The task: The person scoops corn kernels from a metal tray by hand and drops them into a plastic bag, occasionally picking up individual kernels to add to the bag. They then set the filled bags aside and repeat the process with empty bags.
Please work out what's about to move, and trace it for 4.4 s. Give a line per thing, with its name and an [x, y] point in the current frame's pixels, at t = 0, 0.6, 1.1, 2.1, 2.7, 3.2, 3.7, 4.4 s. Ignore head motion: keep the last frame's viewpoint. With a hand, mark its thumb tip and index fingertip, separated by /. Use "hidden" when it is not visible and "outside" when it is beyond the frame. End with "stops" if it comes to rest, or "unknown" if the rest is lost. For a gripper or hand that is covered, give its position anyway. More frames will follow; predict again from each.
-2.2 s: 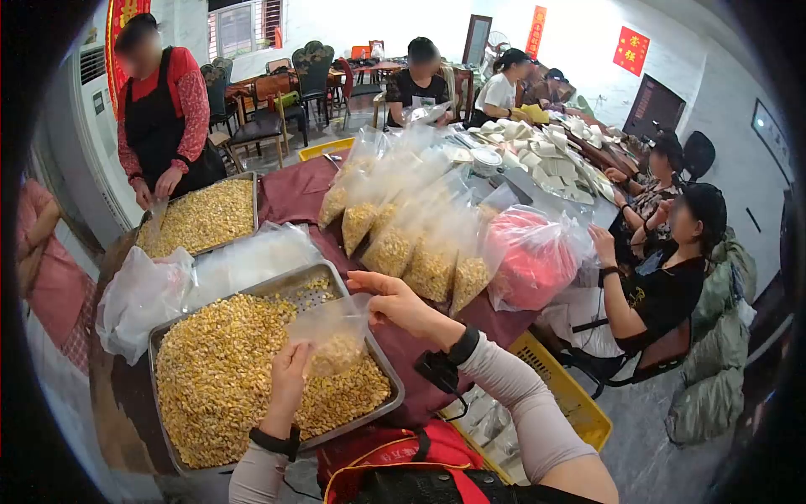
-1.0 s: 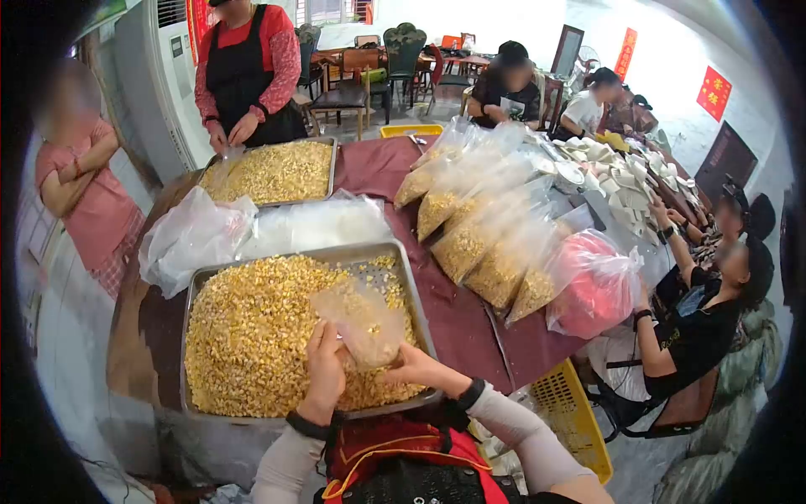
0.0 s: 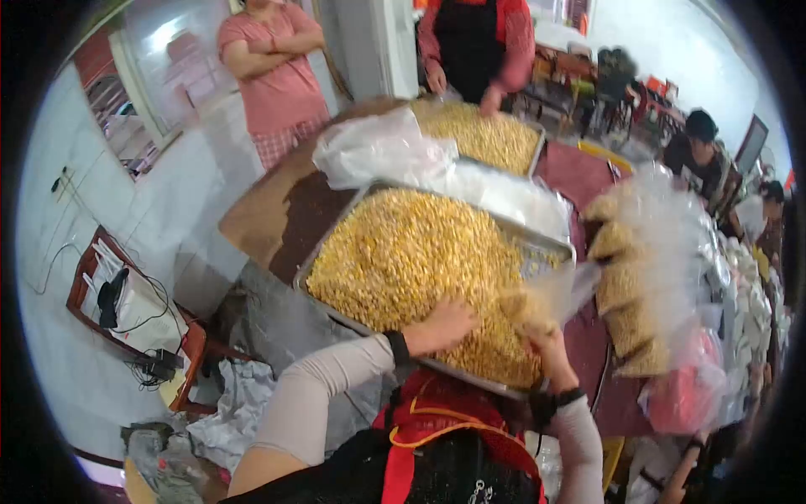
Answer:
clear plastic bag of corn kernels: [547, 300] [555, 315] [550, 319] [538, 324] [544, 320] [536, 326] [542, 324] [554, 309]
left hand: [458, 331]/[468, 321] [538, 336]/[551, 305] [530, 337]/[547, 310] [518, 340]/[522, 313] [527, 342]/[534, 313] [523, 338]/[529, 315] [523, 340]/[533, 314] [534, 308]/[531, 307]
right hand: [528, 327]/[528, 325] [603, 327]/[604, 320] [731, 408]/[703, 407] [729, 389]/[716, 400] [768, 274]/[760, 305] [766, 293]/[752, 327] [754, 393]/[738, 377] [728, 245]/[697, 242]

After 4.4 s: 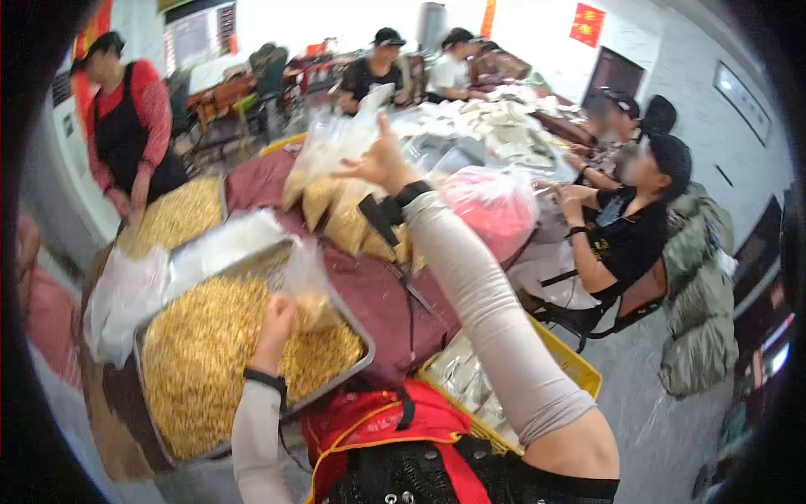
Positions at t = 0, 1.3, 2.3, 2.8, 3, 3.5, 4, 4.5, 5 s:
clear plastic bag of corn kernels: [309, 290] [275, 273] [269, 267] [264, 282] [278, 289] [269, 280] [274, 256] [266, 278] [257, 298]
handful of corn kernels: hidden hidden [222, 329] [210, 261] [240, 239] [228, 232] hidden hidden hidden
handful of corn kernels: hidden hidden hidden hidden hidden hidden hidden [209, 305] [217, 235]
left hand: [295, 305]/[293, 307] [249, 323]/[245, 319] [211, 310]/[219, 307] [189, 233]/[200, 243] [213, 213]/[230, 219] [214, 206]/[227, 225] [249, 309]/[245, 309] [207, 291]/[214, 291] [200, 209]/[208, 217]
right hand: [383, 111]/[367, 135] [286, 240]/[288, 236] [259, 233]/[250, 226] [270, 259]/[250, 253] [272, 272]/[259, 264] [276, 261]/[258, 245] [288, 222]/[272, 206] [275, 251]/[258, 233] [261, 284]/[243, 261]

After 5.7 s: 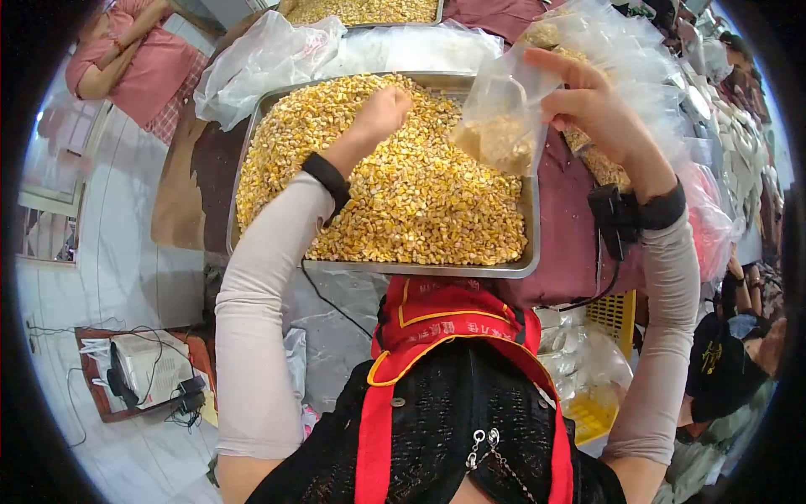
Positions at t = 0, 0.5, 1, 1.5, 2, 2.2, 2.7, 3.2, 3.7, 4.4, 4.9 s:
clear plastic bag of corn kernels: [501, 120] [501, 126] [469, 139] [474, 147] [481, 132] [501, 126] [511, 122] [483, 126] [505, 131] [452, 129] [473, 137]
handful of corn kernels: hidden hidden [377, 94] [463, 65] hidden hidden hidden hidden hidden hidden hidden
handful of corn kernels: hidden hidden hidden hidden hidden hidden hidden hidden hidden [384, 42] [481, 70]
left hand: [409, 101]/[404, 114] [434, 163]/[431, 157] [370, 62]/[378, 78] [466, 18]/[460, 38] [387, 57]/[388, 71] [396, 108]/[396, 115] [441, 179]/[452, 162] [406, 163]/[411, 155] [418, 172]/[416, 166] [378, 7]/[393, 17] [486, 37]/[480, 65]
right hand: [547, 106]/[527, 62] [552, 111]/[527, 72] [507, 133]/[480, 88] [501, 131]/[475, 85] [523, 125]/[496, 84] [547, 112]/[524, 68] [562, 105]/[539, 68] [532, 109]/[507, 70] [549, 113]/[520, 71] [477, 120]/[457, 79] [487, 125]/[459, 84]

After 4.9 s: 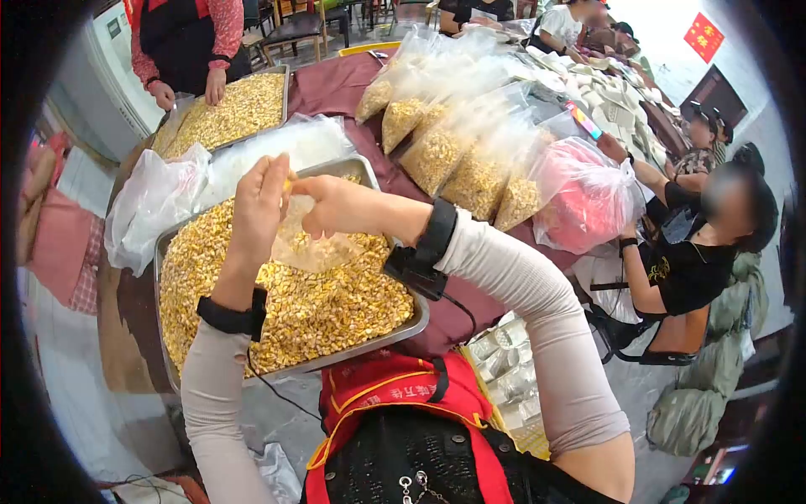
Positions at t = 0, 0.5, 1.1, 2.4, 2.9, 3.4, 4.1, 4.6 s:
clear plastic bag of corn kernels: [306, 242] [305, 244] [309, 257] [296, 232] [298, 223] [325, 225] [296, 245] [306, 248]
left hand: [279, 157]/[285, 182] [284, 179]/[282, 189] [290, 200]/[286, 213] [295, 275]/[297, 270] [276, 270]/[275, 267] [284, 262]/[289, 242] [283, 304]/[273, 273] [285, 284]/[282, 251]
right hand: [311, 228]/[284, 199] [305, 231]/[279, 200] [305, 246]/[278, 219] [304, 210]/[291, 182] [319, 179]/[302, 150] [353, 191]/[331, 163] [319, 219]/[294, 194] [316, 214]/[297, 188]

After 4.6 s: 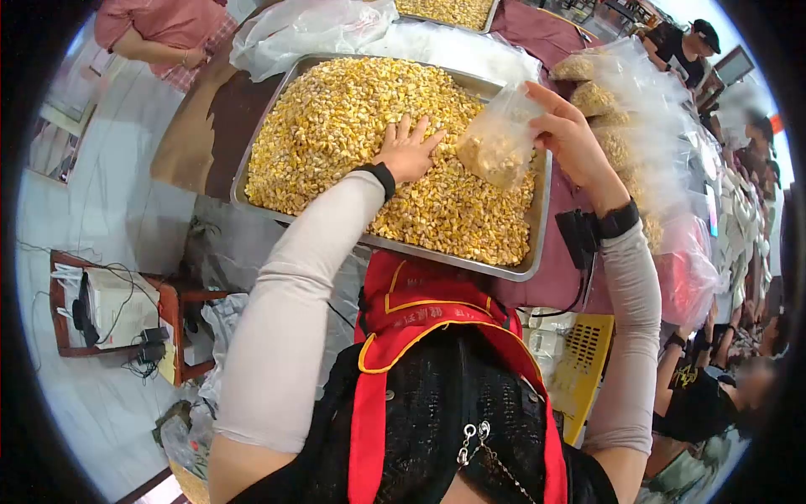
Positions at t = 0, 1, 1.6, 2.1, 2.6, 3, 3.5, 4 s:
clear plastic bag of corn kernels: [500, 141] [518, 140] [530, 143] [515, 160] [522, 141] [515, 147] [516, 156] [519, 148]
handful of corn kernels: hidden hidden hidden hidden [414, 145] [449, 110] hidden hidden
left hand: [427, 162]/[442, 132] [465, 170]/[472, 152] [418, 155]/[421, 138] [439, 148]/[445, 140] [401, 124]/[416, 122] [435, 74]/[452, 87] [559, 67]/[546, 97] [490, 32]/[493, 63]
right hand: [535, 120]/[523, 88] [556, 128]/[538, 94] [576, 134]/[556, 93] [553, 156]/[538, 113] [552, 130]/[557, 90] [538, 150]/[541, 105] [533, 166]/[532, 113] [547, 152]/[543, 110]

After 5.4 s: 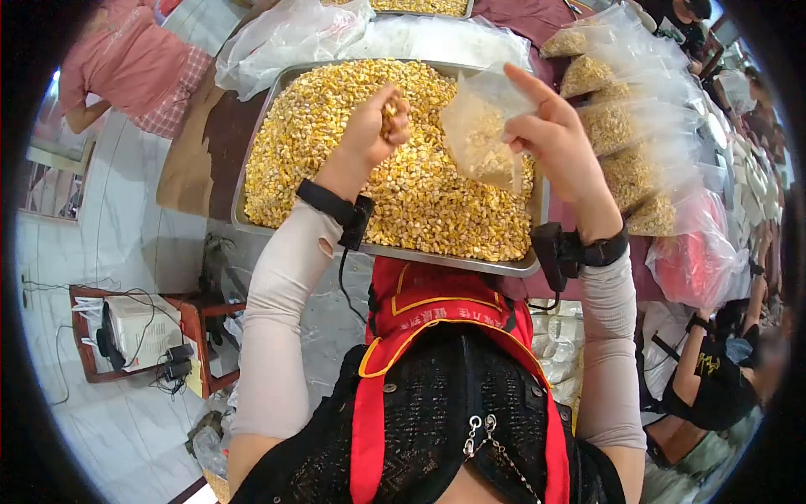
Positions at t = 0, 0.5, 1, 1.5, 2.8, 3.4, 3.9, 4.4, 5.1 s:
clear plastic bag of corn kernels: [482, 130] [484, 156] [483, 156] [510, 146] [486, 149] [481, 144] [493, 139] [485, 138] [508, 142]
left hand: [390, 83]/[396, 95] [503, 41]/[502, 62] [507, 63]/[498, 81] [433, 133]/[431, 133] [515, 58]/[528, 62] [459, 59]/[477, 62] [419, 144]/[419, 142] [388, 168]/[386, 160] [397, 119]/[401, 116]
right hand: [513, 125]/[506, 77] [505, 148]/[498, 95] [507, 145]/[496, 93] [551, 145]/[539, 99] [517, 139]/[507, 95] [514, 142]/[500, 98] [538, 129]/[522, 79] [525, 123]/[508, 76] [549, 129]/[537, 80]

